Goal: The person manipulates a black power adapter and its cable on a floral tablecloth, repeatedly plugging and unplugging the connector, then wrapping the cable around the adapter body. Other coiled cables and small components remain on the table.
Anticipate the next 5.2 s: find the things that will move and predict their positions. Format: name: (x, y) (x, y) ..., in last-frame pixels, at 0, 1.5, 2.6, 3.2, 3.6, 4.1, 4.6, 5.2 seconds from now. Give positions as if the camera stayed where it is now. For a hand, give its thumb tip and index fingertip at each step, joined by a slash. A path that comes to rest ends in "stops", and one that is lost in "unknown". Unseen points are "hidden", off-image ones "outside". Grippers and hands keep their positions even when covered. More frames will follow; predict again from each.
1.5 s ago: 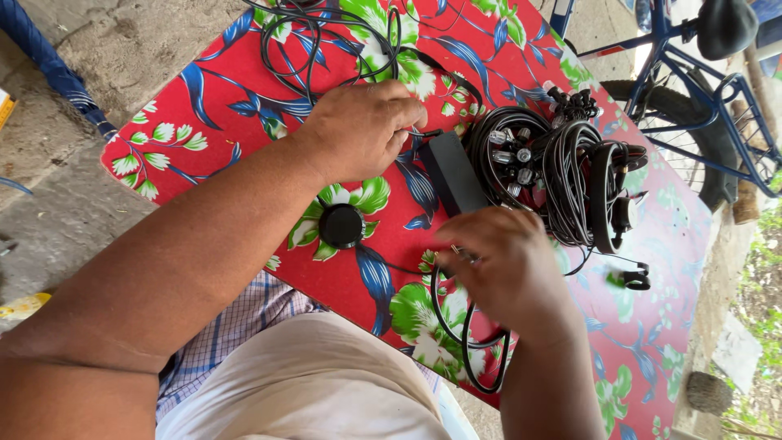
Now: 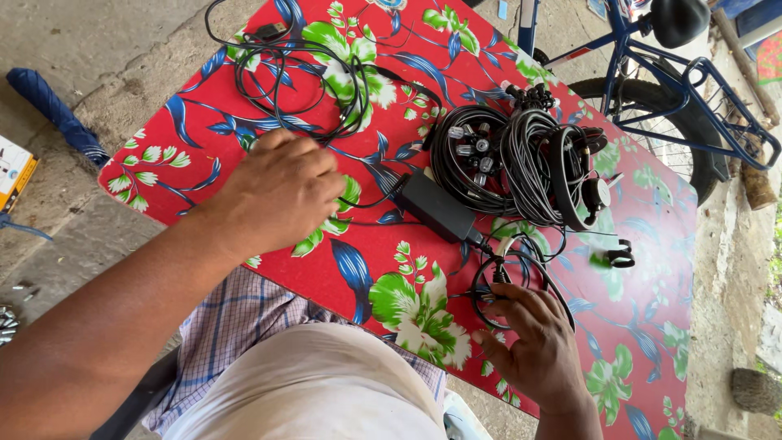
black power adapter with cable: (436, 207) (442, 231) (434, 222) (431, 214) (439, 213) (444, 219) stops
left hand: (330, 201)/(328, 191) (444, 210)/(450, 211) (419, 201)/(427, 187) (387, 235)/(373, 232) (344, 248)/(334, 251) (344, 241)/(340, 238) (346, 232)/(366, 209) (293, 178)/(287, 138)
right hand: (474, 332)/(492, 310) (463, 212)/(485, 177) (450, 223)/(459, 207) (432, 241)/(429, 233) (395, 268)/(396, 246) (388, 270)/(376, 252) (394, 258)/(395, 250) (428, 219)/(421, 224)

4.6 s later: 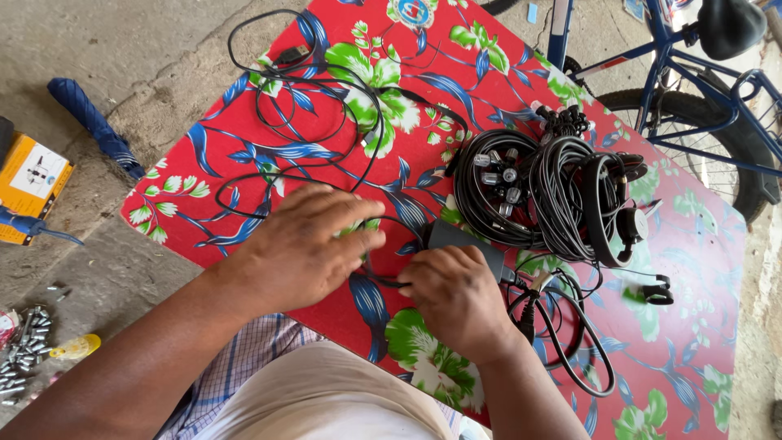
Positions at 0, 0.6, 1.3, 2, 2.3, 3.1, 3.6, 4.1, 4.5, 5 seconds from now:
left hand: (355, 263)/(377, 240) (301, 205)/(295, 163) (272, 223)/(277, 191) (416, 353)/(408, 338) (370, 334)/(371, 328) (362, 219)/(386, 210) (351, 218)/(379, 211) (359, 229)/(379, 217) (369, 218)/(379, 205) (379, 233)/(377, 225)
right hand: (406, 289)/(407, 281) (443, 249)/(436, 253) (450, 245)/(440, 238) (444, 246)/(433, 239) (446, 245)/(436, 237) (443, 255)/(439, 237) (412, 329)/(416, 271) (453, 264)/(449, 263) (409, 351)/(404, 345) (431, 275)/(442, 259)

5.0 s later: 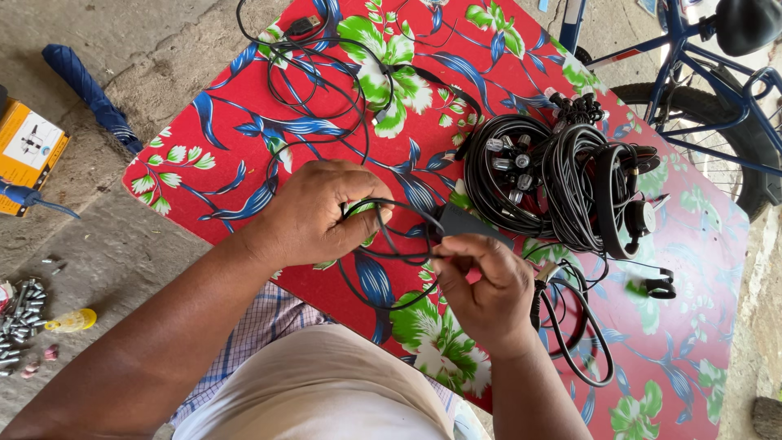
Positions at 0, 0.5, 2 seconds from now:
left hand: (387, 214)/(385, 206) (392, 253)/(405, 136) (353, 241)/(378, 211)
right hand: (438, 258)/(450, 242) (502, 232)/(510, 220) (517, 216)/(496, 225)

